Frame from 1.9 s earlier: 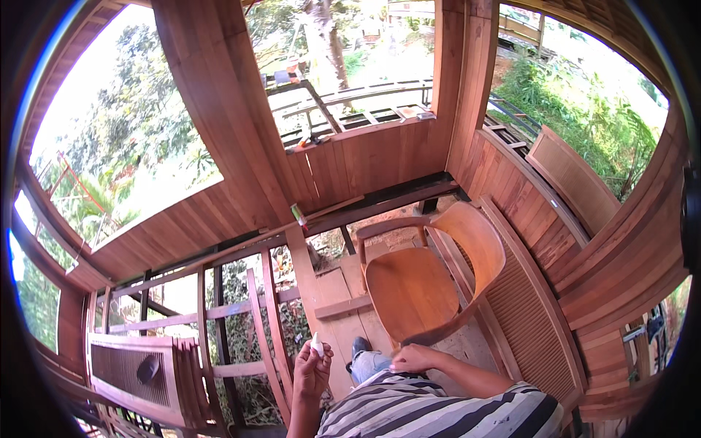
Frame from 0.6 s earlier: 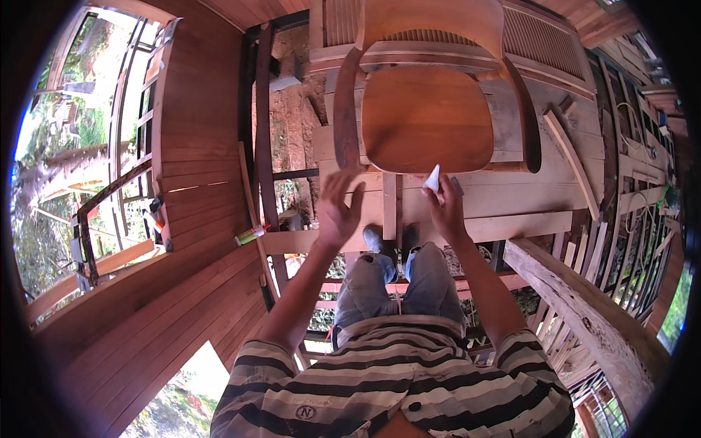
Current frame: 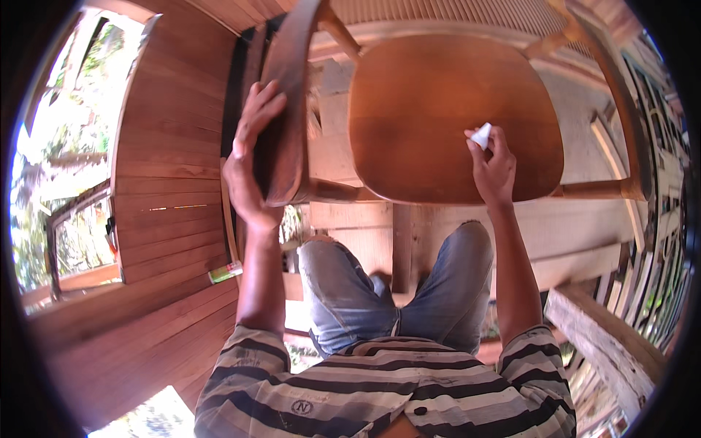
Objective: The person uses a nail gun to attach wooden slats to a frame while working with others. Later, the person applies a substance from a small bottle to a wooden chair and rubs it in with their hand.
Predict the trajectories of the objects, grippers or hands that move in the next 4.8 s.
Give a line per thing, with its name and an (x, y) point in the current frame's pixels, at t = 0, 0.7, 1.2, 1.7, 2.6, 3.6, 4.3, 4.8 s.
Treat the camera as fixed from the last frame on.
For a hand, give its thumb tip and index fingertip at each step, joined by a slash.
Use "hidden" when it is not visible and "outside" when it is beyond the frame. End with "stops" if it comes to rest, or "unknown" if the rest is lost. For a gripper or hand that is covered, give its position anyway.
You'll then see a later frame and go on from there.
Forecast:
small white glue bottle: (481, 137) (480, 140) (504, 126) (518, 79) (521, 76) (523, 62) (520, 63) (523, 87)
wooden armchair: (455, 109) (450, 109) (448, 81) (438, 46) (444, 51) (457, 51) (444, 43) (446, 52)
left hand: (238, 143)/(278, 100) (308, 186)/(309, 144) (289, 101)/(293, 76) (287, 23)/(292, 8) (292, 20)/outside (300, 1)/outside (285, 5)/outside (290, 39)/(295, 12)
right hand: (474, 140)/(481, 132) (474, 145)/(485, 140) (490, 123)/(501, 121) (501, 75)/(513, 71) (504, 68)/(515, 64) (509, 60)/(517, 56) (504, 59)/(514, 56) (508, 82)/(513, 81)

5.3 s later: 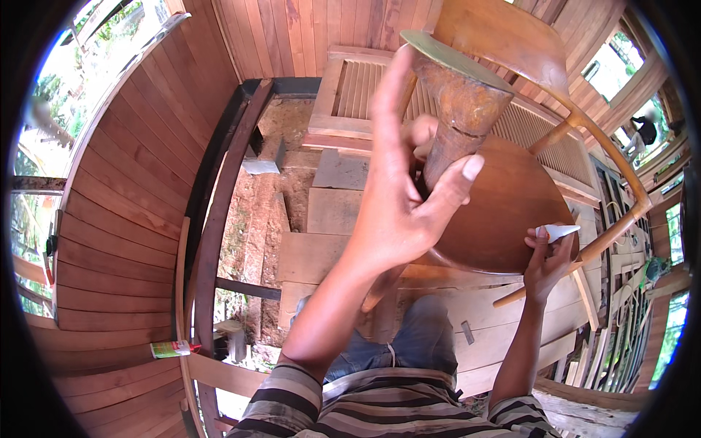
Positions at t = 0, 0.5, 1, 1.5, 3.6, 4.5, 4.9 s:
small white glue bottle: (556, 232) (561, 228) (562, 226) (560, 226) (500, 296) (502, 306) (501, 302)
wooden armchair: (504, 192) (503, 202) (507, 202) (510, 200) (506, 248) (476, 231) (476, 231)
left hand: (478, 163)/(407, 63) (499, 140)/(456, 51) (498, 138)/(456, 48) (481, 115)/(446, 42) (399, 345)/(356, 311) (437, 327)/(433, 329) (464, 323)/(471, 326)
right hand: (546, 228)/(549, 225) (549, 223)/(552, 220) (551, 220)/(555, 216) (549, 221)/(552, 217) (493, 296)/(505, 294) (496, 303)/(507, 302) (495, 300)/(508, 296)

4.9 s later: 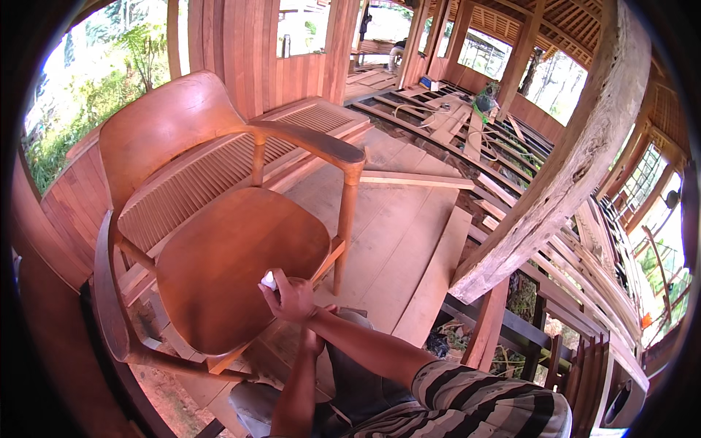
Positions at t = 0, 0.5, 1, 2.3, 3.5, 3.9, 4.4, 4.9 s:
small white glue bottle: (269, 281) (276, 273) (275, 272) (275, 270) (264, 283) (265, 281) (266, 278) (253, 279)
wooden armchair: (235, 257) (235, 257) (235, 257) (215, 254) (232, 256) (233, 255) (237, 254) (235, 242)
left hand: (316, 314)/(327, 309) (287, 346)/(284, 340) (150, 366)/(146, 353) (140, 359)/(144, 326) (129, 365)/(132, 331) (131, 365)/(133, 330) (127, 362)/(132, 328) (157, 331)/(147, 313)

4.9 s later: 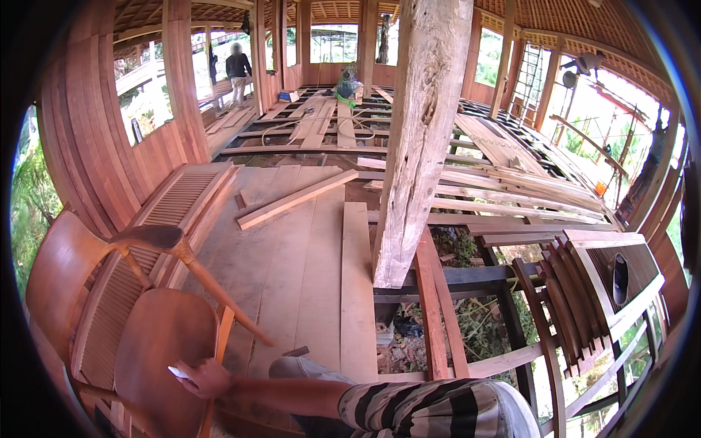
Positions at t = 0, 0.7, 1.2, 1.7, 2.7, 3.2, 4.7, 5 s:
small white glue bottle: (179, 373) (185, 369) (183, 364) (194, 350) (201, 297) (202, 293) (226, 280) (229, 279)
wooden armchair: (159, 345) (163, 353) (163, 359) (173, 362) (177, 340) (168, 334) (165, 321) (170, 325)
left hand: outside/(126, 434) outside outside outside (208, 407)/(213, 410) (214, 407)/(210, 410) (172, 387)/(161, 374) (174, 388)/(165, 377)
right hand: (185, 379)/(177, 361) (185, 375)/(180, 358) (189, 368)/(186, 352) (192, 360)/(194, 349) (196, 310)/(194, 301) (197, 306)/(196, 295) (215, 293)/(222, 280) (219, 293)/(227, 278)

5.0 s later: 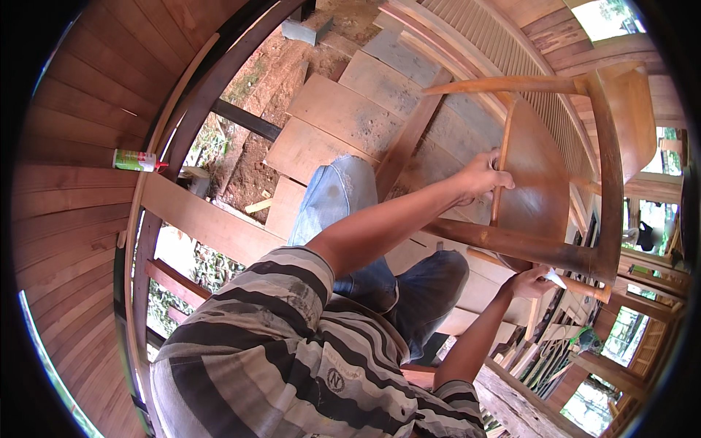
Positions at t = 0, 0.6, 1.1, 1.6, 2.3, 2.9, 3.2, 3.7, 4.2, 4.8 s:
small white glue bottle: (554, 278) (559, 284) hidden hidden (563, 256) (558, 265) stops
wooden armchair: (537, 181) (533, 179) (533, 184) (533, 193) (528, 196) (525, 208) (531, 213) (533, 213) (533, 206) (516, 196)
left hand: (512, 184)/(514, 166) (515, 183)/(517, 163) (514, 189)/(518, 171) (511, 196)/(511, 181) (487, 168)/(489, 162) (495, 177)/(497, 163) (507, 181)/(508, 166) (498, 168)/(498, 155) (489, 163)/(493, 153) (513, 154)/(514, 139)
right hand: (551, 267)/(552, 270) (547, 258)/(548, 267) (540, 273)/(541, 268) (531, 286)/(526, 285) (556, 255)/(558, 259) (550, 265)/(548, 267) (552, 253)/(552, 256) (551, 259)/(552, 265) stops

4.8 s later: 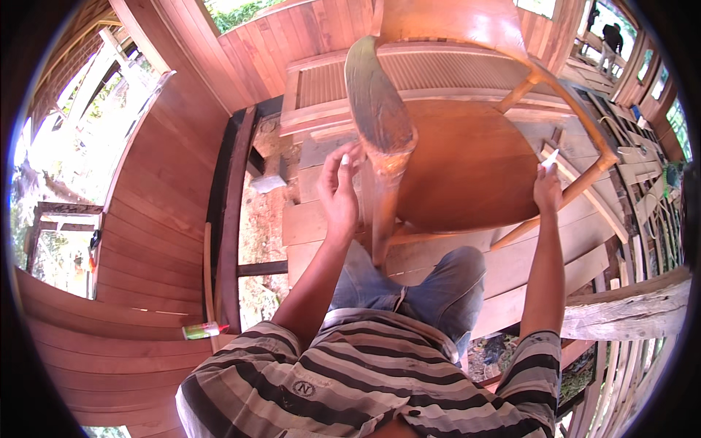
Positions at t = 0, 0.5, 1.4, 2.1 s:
wooden armchair: (466, 159) (465, 160) (469, 172) (444, 173)
left hand: (349, 159)/(353, 147) (359, 149)/(399, 146) (347, 146)/(397, 138) (411, 190)/(368, 91)

